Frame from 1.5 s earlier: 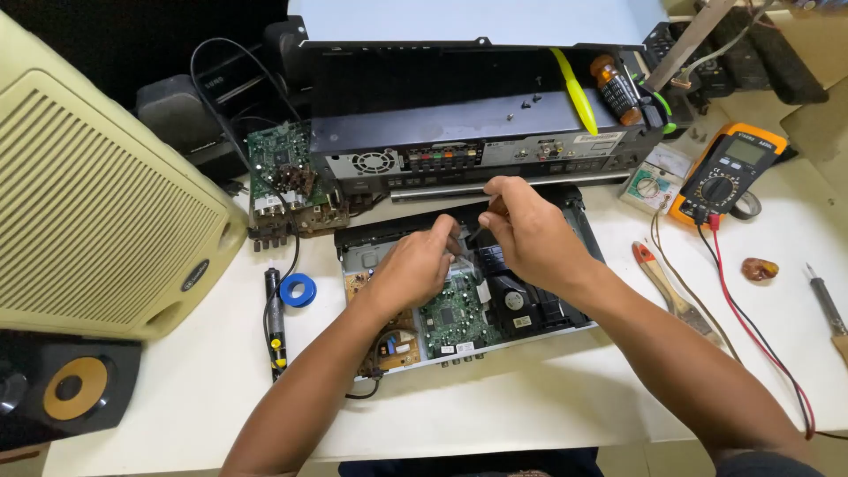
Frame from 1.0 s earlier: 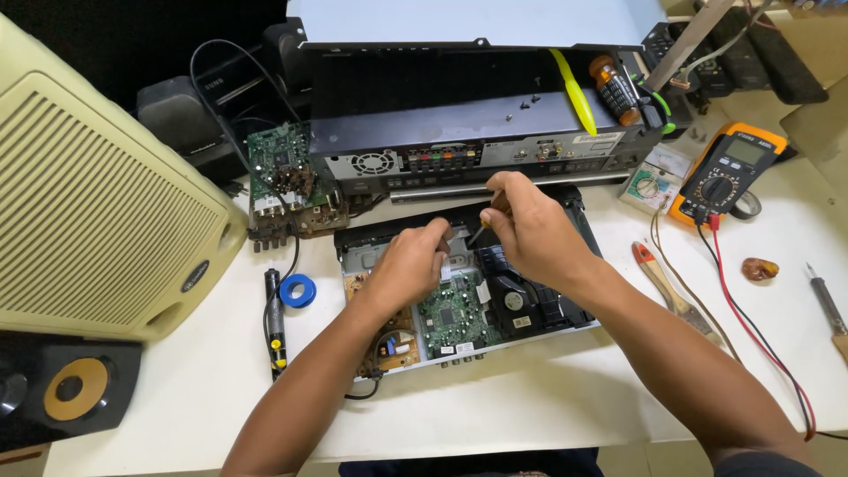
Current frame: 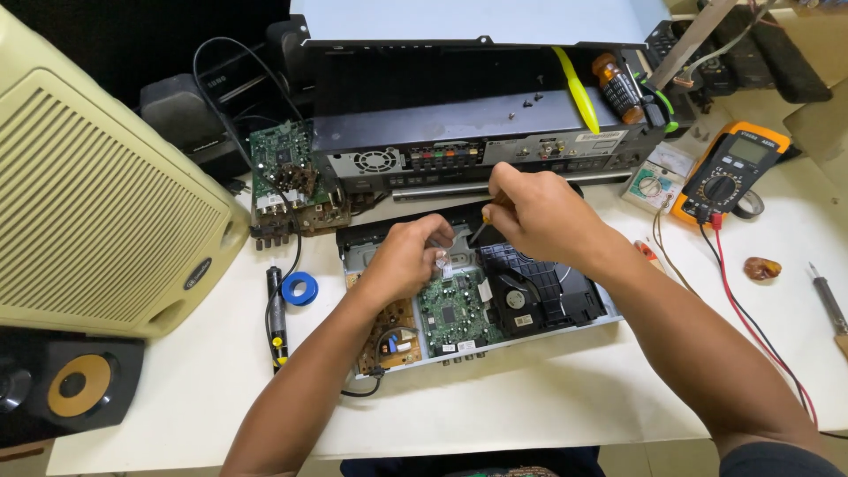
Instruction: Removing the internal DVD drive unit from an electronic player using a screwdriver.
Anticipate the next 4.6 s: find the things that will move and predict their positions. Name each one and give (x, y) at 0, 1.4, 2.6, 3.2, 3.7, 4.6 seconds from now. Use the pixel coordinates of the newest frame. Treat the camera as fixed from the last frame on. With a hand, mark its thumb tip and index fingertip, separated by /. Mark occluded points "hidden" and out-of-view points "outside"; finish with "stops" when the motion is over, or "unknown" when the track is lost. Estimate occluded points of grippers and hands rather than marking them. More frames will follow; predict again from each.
left hand: (440, 253)/(451, 238) (445, 255)/(457, 247) (461, 244)/(469, 221) (486, 228)/(491, 214) (484, 225)/(494, 219) (494, 229)/(493, 225)
right hand: (489, 209)/(493, 196) (493, 213)/(495, 197) (491, 213)/(479, 201) (495, 210)/(488, 199) (474, 222)/(484, 210) (488, 204)/(489, 194)

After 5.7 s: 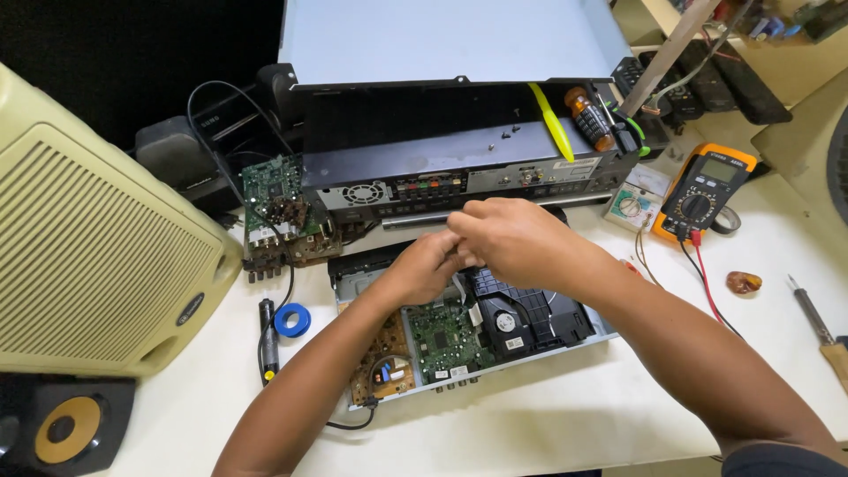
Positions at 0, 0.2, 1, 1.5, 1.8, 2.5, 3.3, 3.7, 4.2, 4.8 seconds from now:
yellow-handled screwdriver: (462, 242) (465, 233) (465, 239) (463, 243) (460, 244) (459, 256) (576, 268) (622, 290) (610, 294) (627, 304)
left hand: (472, 255)/(479, 245) (469, 254)/(480, 240) (476, 256)/(478, 255) (476, 256)/(478, 248) (478, 261)/(480, 248) (450, 263)/(458, 255) (440, 265)/(451, 262) (436, 271)/(459, 254) (461, 279)/(456, 257) (460, 259)/(476, 247)
right hand: (473, 247)/(470, 238) (465, 246)/(471, 227) (468, 244)/(477, 229) (489, 239)/(471, 242) (480, 240)/(466, 236) (502, 256)/(481, 266) (626, 273)/(611, 280) (651, 328)/(627, 316) (605, 353)/(611, 318) (597, 267)/(591, 253)

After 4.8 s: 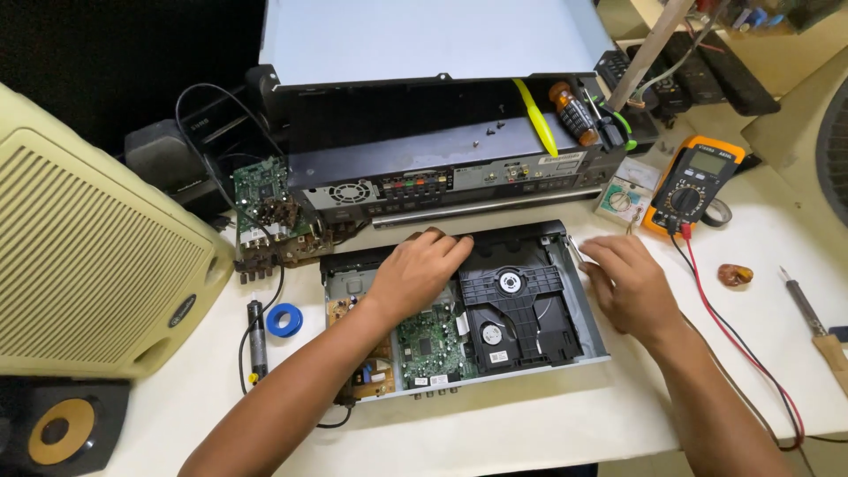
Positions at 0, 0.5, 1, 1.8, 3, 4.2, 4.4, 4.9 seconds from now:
right hand: (585, 263)/(578, 249) (550, 240)/(548, 231) (547, 238)/(549, 237) (507, 371)/(544, 296) (504, 321)/(539, 282) (510, 322)/(542, 308) (509, 324)/(541, 308) (505, 331)/(537, 294)

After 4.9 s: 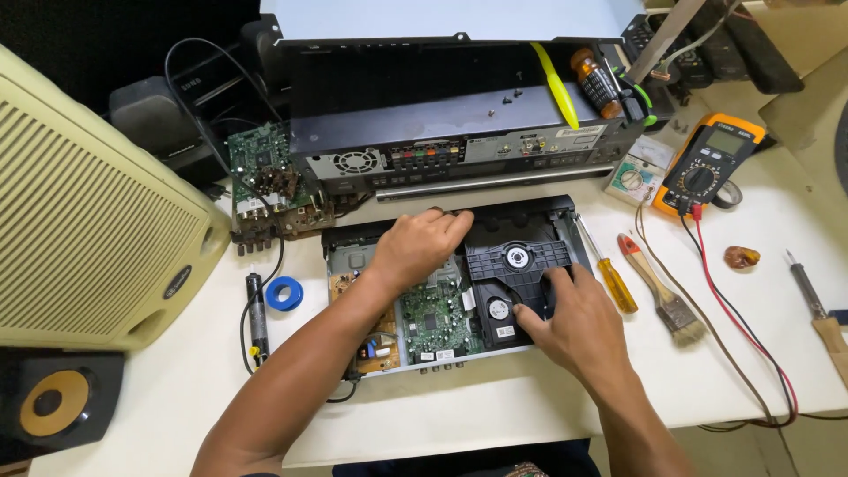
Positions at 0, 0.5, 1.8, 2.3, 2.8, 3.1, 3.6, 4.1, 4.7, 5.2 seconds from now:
orange and black screwdriver: (596, 82) (596, 82) (596, 82) (596, 82) (596, 82) (592, 79) (731, 135) (487, 206) (484, 208) (477, 214)
left hand: (450, 225)/(464, 219) (449, 225)/(463, 221) (452, 254)/(457, 231) (456, 251)/(459, 227) (455, 252)/(459, 232) (449, 247)/(463, 236) (443, 252)/(460, 231) (443, 254)/(457, 228) (446, 256)/(457, 229) (448, 255)/(455, 234)
right hand: (515, 310)/(548, 274) (515, 305)/(549, 274) (572, 240)/(561, 232) (570, 234)/(564, 233) (571, 229)/(576, 223) (596, 118)/(603, 69) (742, 142)/(772, 133) (486, 200)/(484, 176) (484, 206)/(479, 185) (476, 212)/(462, 189)

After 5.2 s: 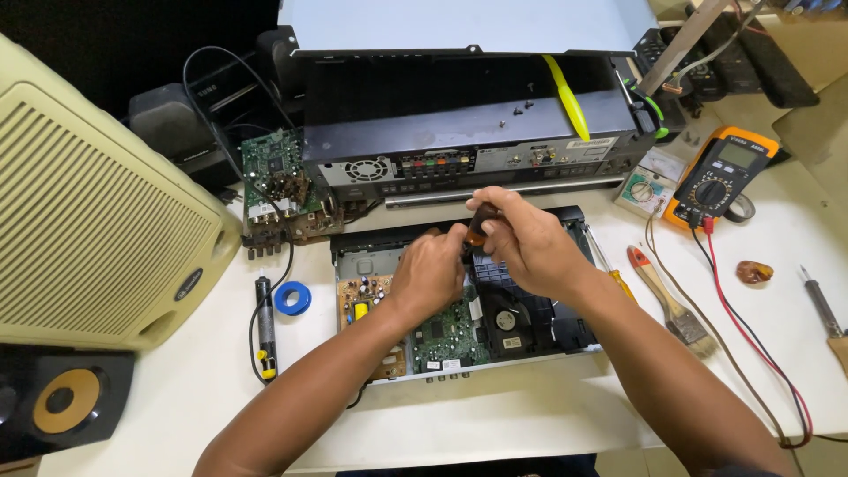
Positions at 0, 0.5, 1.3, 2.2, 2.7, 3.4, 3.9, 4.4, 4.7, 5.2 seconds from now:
orange and black screwdriver: (484, 223) (475, 237) (480, 228) (646, 211) (628, 203) (616, 205) (614, 207) (602, 210) (599, 214) (595, 236)
right hand: (484, 221)/(470, 198) (474, 248)/(469, 246) (473, 265)/(476, 236) (638, 217)/(659, 183) (626, 198)/(646, 170) (608, 203)/(627, 179) (604, 207)/(627, 187) (591, 217)/(603, 182) (591, 231)/(596, 193) (588, 259)/(596, 221)

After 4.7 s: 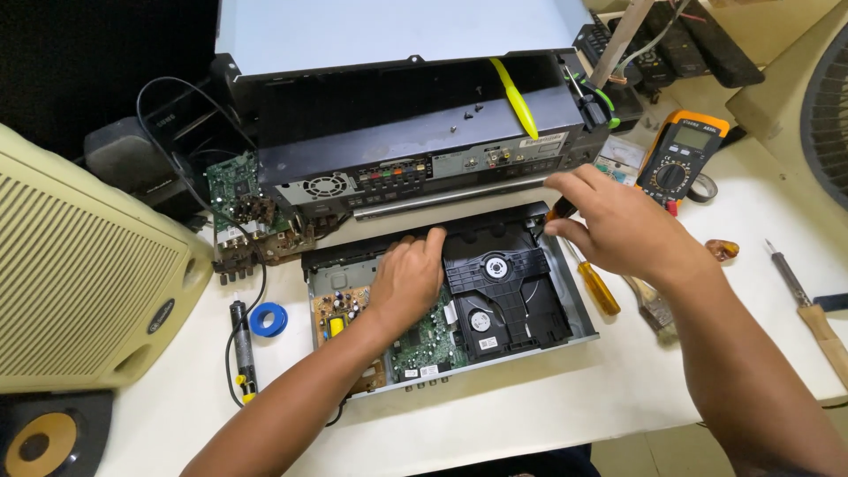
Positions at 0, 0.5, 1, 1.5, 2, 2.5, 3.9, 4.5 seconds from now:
orange and black screwdriver: (563, 207) (547, 232) (473, 306) (471, 309) (462, 323) hidden (580, 338) (586, 331)
left hand: (434, 266)/(438, 246) (427, 263)/(441, 247) (438, 268)/(440, 246) (436, 269)/(440, 247) (435, 268)/(439, 247) (436, 269)/(438, 246) (464, 359)/(474, 303) (464, 360)/(475, 307)
right hand: (549, 225)/(551, 188) (536, 255)/(540, 218) (478, 314)/(457, 284) (475, 320)/(455, 293) (453, 337)/(466, 312) (459, 358)/(444, 314) (560, 352)/(562, 306) (564, 343)/(562, 303)

